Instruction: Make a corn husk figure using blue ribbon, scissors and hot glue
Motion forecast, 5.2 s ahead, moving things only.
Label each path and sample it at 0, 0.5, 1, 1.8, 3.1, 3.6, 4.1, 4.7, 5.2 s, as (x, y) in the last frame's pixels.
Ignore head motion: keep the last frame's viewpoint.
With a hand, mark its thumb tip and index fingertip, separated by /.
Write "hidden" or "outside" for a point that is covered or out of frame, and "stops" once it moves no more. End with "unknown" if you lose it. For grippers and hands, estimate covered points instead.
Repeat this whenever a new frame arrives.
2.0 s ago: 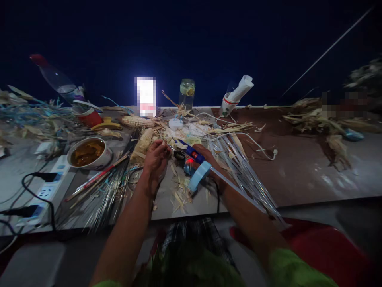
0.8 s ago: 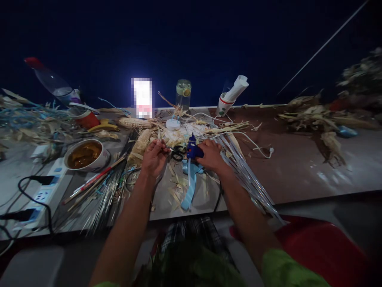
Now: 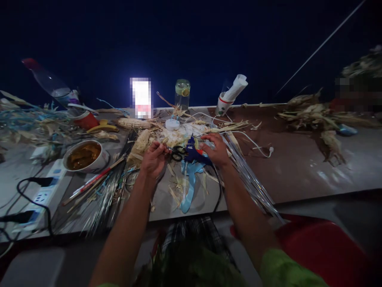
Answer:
small twisted corn husk piece: (165, 148) (174, 147) (182, 150) (187, 150) (183, 151) (186, 151) (188, 151) stops
left hand: (164, 145)/(159, 145) (174, 147)/(169, 147) (182, 154)/(180, 152) (184, 158)/(187, 154) (181, 151)/(182, 153) (185, 157)/(188, 154) (186, 155)/(187, 159) stops
right hand: (201, 144)/(201, 138) (186, 154)/(183, 148) (185, 151)/(185, 153) (189, 148)/(190, 154) (187, 151)/(184, 152) (188, 149)/(186, 151) (193, 147)/(189, 147) (197, 142)/(186, 147) (187, 154)/(183, 148)

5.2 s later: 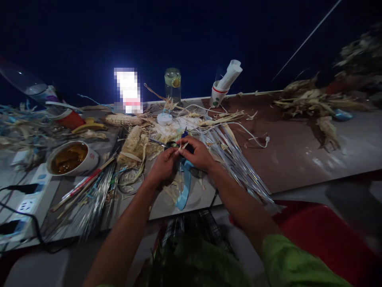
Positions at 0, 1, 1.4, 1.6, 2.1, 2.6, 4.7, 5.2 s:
small twisted corn husk piece: (182, 147) (185, 149) (183, 148) (184, 149) (185, 153) (184, 150) (147, 142) (139, 141)
left hand: (180, 152)/(183, 154) (182, 155)/(184, 162) (179, 153)/(178, 146) (176, 153)/(178, 151) (179, 158)/(180, 160) (178, 156)/(182, 157) (151, 141)/(154, 141) (138, 139)/(141, 138)
right hand: (180, 150)/(176, 144) (183, 148)/(182, 149) (183, 145)/(182, 147) (183, 145)/(183, 148) (181, 149)/(182, 151) (184, 142)/(183, 149) (189, 142)/(183, 150) (192, 128)/(189, 128)

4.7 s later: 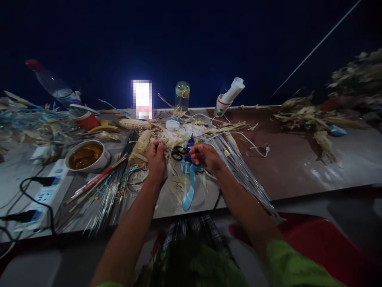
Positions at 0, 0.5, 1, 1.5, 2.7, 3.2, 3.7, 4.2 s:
small twisted corn husk piece: (159, 144) (153, 143) (147, 143) (144, 142) (158, 144) (160, 146) (163, 146) (165, 147)
thin corn husk strip: hidden hidden hidden (168, 135) (169, 140) (170, 145) (171, 145) (173, 147)
left hand: (163, 143)/(165, 144) (152, 140)/(154, 140) (147, 141)/(148, 140) (146, 141)/(142, 140) (166, 144)/(164, 141) (169, 145)/(166, 145) (172, 146)/(167, 147) (175, 146)/(169, 148)
right hand: (198, 145)/(191, 153) (201, 134)/(198, 133) (187, 133)/(184, 133) (170, 133)/(167, 134) (171, 143)/(173, 138) (171, 147)/(173, 150) (173, 145)/(174, 148) (172, 149)/(176, 151)

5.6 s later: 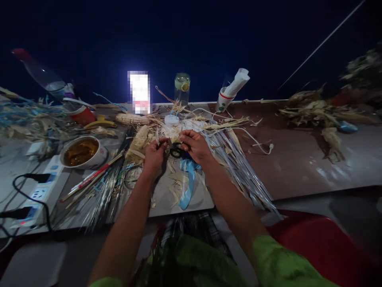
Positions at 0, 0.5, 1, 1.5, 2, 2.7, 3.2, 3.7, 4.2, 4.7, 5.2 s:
small twisted corn husk piece: (160, 143) (162, 141) (167, 143) (168, 145) (175, 143) (165, 142) (166, 143) (164, 142) (163, 141) (170, 142) (172, 143)
left hand: (168, 143)/(169, 141) (171, 144)/(169, 138) (171, 147)/(173, 146) (171, 148)/(173, 150) (174, 147)/(172, 144) (165, 140)/(163, 137) (170, 144)/(167, 137) unknown
right hand: (180, 136)/(183, 136) (178, 139)/(180, 139) (177, 141)/(179, 143) (175, 145)/(176, 145) (182, 137)/(183, 137) (173, 148)/(176, 147) (173, 143)/(177, 145) (170, 147)/(174, 148) (178, 139)/(179, 141) stops

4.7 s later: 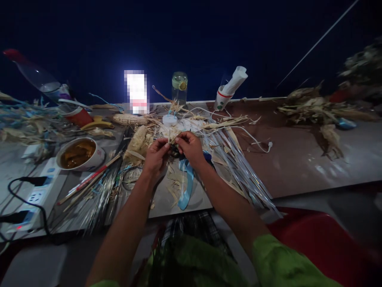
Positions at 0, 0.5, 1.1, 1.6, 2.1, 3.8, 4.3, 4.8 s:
small twisted corn husk piece: (168, 143) (170, 143) (168, 143) (145, 139) (158, 140) (147, 139) (148, 142) (149, 141)
thin corn husk strip: (173, 138) (173, 136) (173, 138) (174, 136) (163, 141) (187, 128) hidden hidden
left hand: (171, 145)/(167, 142) (174, 147)/(171, 142) (170, 145)/(165, 142) (148, 137)/(145, 138) (161, 141)/(160, 140) (156, 141)/(154, 139) (155, 140)/(156, 143) (156, 142)/(157, 140)
right hand: (176, 138)/(178, 140) (176, 139)/(177, 140) (178, 137)/(180, 140) (179, 138)/(175, 135) (164, 150)/(161, 143) (189, 126)/(186, 120) (170, 119)/(174, 123) (173, 124)/(174, 123)

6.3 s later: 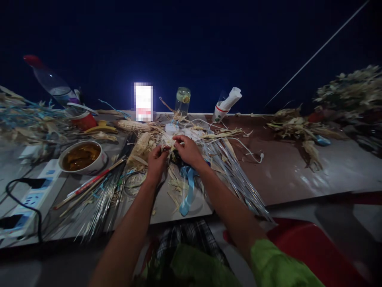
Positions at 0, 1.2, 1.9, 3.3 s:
small twisted corn husk piece: (167, 148) (175, 164) (174, 159) (168, 151)
left hand: (169, 151)/(170, 148) (180, 169)/(180, 171) (179, 162)/(181, 164) (171, 150)/(173, 154)
right hand: (176, 143)/(173, 139) (149, 144)/(140, 142) (157, 136)/(158, 134) (157, 120)/(156, 120)

